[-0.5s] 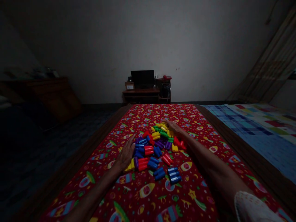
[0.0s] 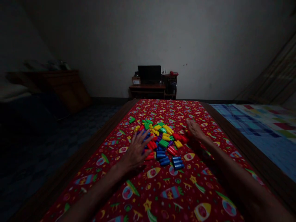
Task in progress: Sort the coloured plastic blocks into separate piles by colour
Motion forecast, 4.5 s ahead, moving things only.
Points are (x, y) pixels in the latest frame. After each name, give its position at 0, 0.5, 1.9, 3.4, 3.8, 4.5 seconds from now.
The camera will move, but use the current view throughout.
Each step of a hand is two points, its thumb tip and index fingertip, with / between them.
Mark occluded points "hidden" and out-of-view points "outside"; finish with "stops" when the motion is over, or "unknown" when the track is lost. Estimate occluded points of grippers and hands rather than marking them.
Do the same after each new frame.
pile of coloured plastic blocks: (158, 141) (147, 137) (138, 137) (138, 145) (139, 147) (135, 139)
left hand: (151, 150)/(153, 137) (153, 146)/(155, 141) (128, 125)/(130, 119) (134, 114)/(138, 113) (148, 123)/(151, 126) (155, 157)/(159, 150)

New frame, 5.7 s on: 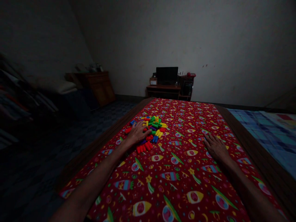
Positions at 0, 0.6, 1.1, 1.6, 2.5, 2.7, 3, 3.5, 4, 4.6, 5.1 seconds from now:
pile of coloured plastic blocks: (148, 133) (147, 134) (148, 135) (150, 135) (165, 142) (170, 144) (168, 142) (177, 138) (177, 138) (177, 138) (178, 141)
left hand: (150, 130)/(149, 128) (152, 132)/(151, 129) (141, 121)/(141, 121) (141, 124)/(146, 122) (172, 116)/(177, 119) (183, 117)/(189, 120) (155, 126)/(159, 123) (174, 159)/(172, 133) (146, 140)/(147, 133) (151, 126)/(154, 121) (180, 116)/(183, 121)

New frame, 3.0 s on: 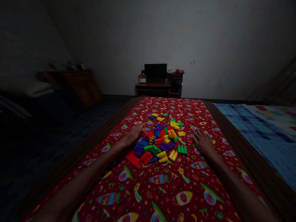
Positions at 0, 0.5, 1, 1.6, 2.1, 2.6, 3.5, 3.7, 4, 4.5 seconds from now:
pile of coloured plastic blocks: (158, 142) (167, 138) (167, 138) (167, 138) (168, 141) (170, 144) (172, 148) (170, 149) (170, 151) (169, 152)
left hand: (142, 128)/(147, 124) (164, 161)/(161, 133) (134, 143)/(135, 135) (139, 127)/(142, 122) (169, 114)/(173, 119) (187, 119)/(189, 122) (158, 132)/(163, 130) (156, 124)/(161, 121) (169, 125)/(172, 127) (150, 127)/(153, 125)
right hand: (194, 138)/(193, 132) (194, 138)/(193, 132) (195, 138)/(193, 132) (195, 139)/(192, 133) (195, 139)/(192, 132) (194, 138)/(192, 132) (195, 138)/(193, 132) (195, 137)/(193, 131) (195, 138)/(192, 132) (190, 139)/(185, 135)

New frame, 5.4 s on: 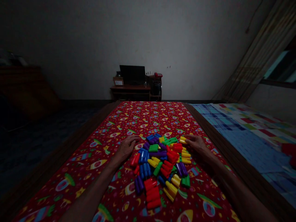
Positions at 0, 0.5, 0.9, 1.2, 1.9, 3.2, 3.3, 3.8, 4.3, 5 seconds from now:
yellow plastic block: (183, 140) (183, 142) (187, 130) (188, 124) hidden hidden (190, 123) stops
yellow plastic block: hidden hidden hidden hidden (172, 145) (172, 145) (174, 144) (181, 135) (188, 128) (195, 130)
right hand: (185, 140)/(181, 138) (185, 146)/(183, 142) (186, 133)/(187, 133) (186, 125)/(189, 125) unknown

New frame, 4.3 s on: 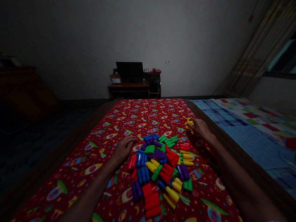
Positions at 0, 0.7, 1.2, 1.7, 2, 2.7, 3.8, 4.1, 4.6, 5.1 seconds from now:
yellow plastic block: (189, 126) (197, 129) stops
yellow plastic block: (185, 152) (184, 149) (187, 125) (190, 126) stops
yellow plastic block: (187, 159) (187, 159) (187, 159) (187, 159) (189, 156) (199, 126) (209, 130) (209, 130) (208, 129) (201, 121)
yellow plastic block: hidden hidden (179, 160) (179, 160) (179, 160) (179, 160) (183, 131) (197, 122) (198, 125) hidden
right hand: (188, 123)/(189, 121) (183, 144)/(181, 144) (190, 128)/(189, 128) (186, 147)/(184, 148) (187, 152)/(182, 151) (201, 122)/(198, 121) (187, 132)/(182, 130) (200, 123)/(197, 120) (208, 127)/(206, 124) (198, 122)/(198, 115)

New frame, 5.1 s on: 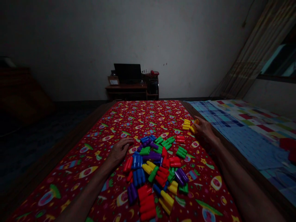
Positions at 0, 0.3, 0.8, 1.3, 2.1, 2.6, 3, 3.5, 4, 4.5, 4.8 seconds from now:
yellow plastic block: (147, 169) (147, 169) (147, 167) (183, 120) (188, 135) stops
yellow plastic block: (151, 165) (151, 165) (151, 165) (151, 165) (151, 165) (150, 163) (185, 125) (190, 129) stops
yellow plastic block: hidden hidden hidden hidden hidden hidden hidden hidden hidden (177, 122) (194, 131)
right hand: (195, 123)/(195, 117) (196, 120)/(194, 117) (148, 173)/(148, 171) (180, 122)/(178, 120) (159, 150)/(157, 152) (153, 165)/(149, 160) (187, 124)/(185, 123) (157, 150)/(154, 153) (153, 155)/(152, 151) (179, 122)/(177, 125) (192, 125)/(192, 126)

